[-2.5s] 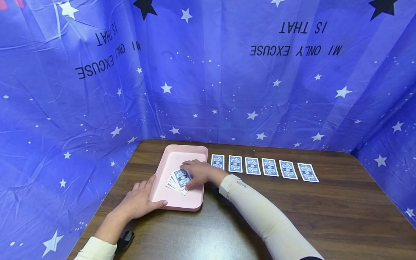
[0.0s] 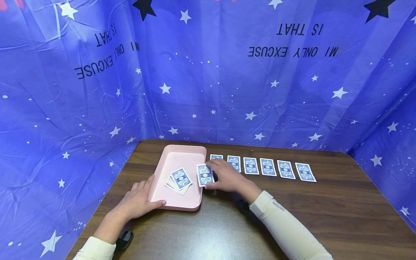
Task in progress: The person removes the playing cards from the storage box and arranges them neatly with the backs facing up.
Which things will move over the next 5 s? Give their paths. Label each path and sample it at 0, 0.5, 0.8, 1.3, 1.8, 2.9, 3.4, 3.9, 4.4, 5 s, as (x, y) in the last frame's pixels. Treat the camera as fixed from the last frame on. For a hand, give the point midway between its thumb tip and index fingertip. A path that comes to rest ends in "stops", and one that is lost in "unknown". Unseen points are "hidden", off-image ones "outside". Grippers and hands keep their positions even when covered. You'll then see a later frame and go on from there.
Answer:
blue-backed playing card: (205, 175) (216, 180) (217, 186) stops
right hand: (205, 176) (216, 182) (216, 187) (215, 188) (215, 185) (185, 176) (178, 179) (177, 181) unknown

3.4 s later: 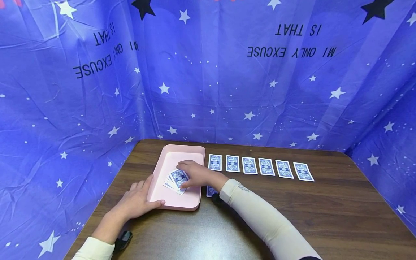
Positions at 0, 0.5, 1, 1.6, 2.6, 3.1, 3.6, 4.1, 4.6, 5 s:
blue-backed playing card: (180, 178) (180, 178) (180, 178) (180, 178) (190, 174) (208, 175) (223, 180) (231, 186) stops

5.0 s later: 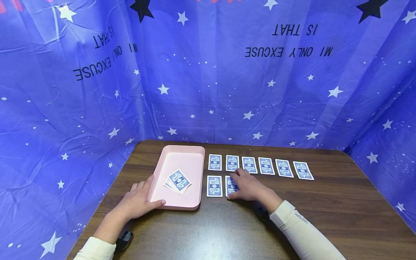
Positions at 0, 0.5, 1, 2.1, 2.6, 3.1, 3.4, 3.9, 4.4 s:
right hand: (229, 186) (219, 180) (197, 178) (182, 179) (181, 181) (180, 181) (180, 181) (181, 180) (182, 177)

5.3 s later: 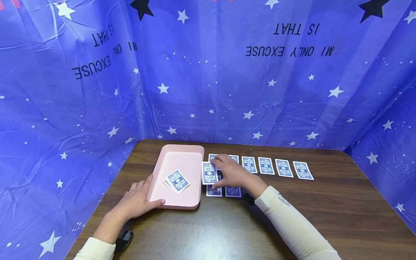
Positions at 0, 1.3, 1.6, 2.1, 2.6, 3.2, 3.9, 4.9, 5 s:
blue-backed playing card: (209, 173) (254, 186) stops
right hand: (210, 175) (255, 188) (255, 189) (254, 190) (255, 189) (246, 183) (214, 174) (185, 176) (183, 177)

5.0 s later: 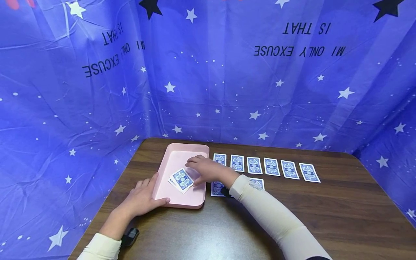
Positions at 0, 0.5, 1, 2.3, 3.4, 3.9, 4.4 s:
blue-backed playing card: (183, 180) (183, 180) (183, 180) (186, 176) (212, 174) (230, 177) (250, 181)
right hand: (188, 177) (185, 179) (183, 181) (187, 177) (213, 175) (232, 179) (252, 183)

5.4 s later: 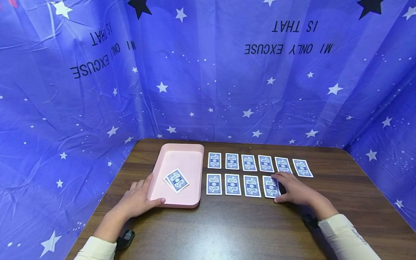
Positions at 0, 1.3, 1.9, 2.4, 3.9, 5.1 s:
right hand: (273, 189) (272, 187) (250, 177) (225, 171) (177, 179) (176, 182)

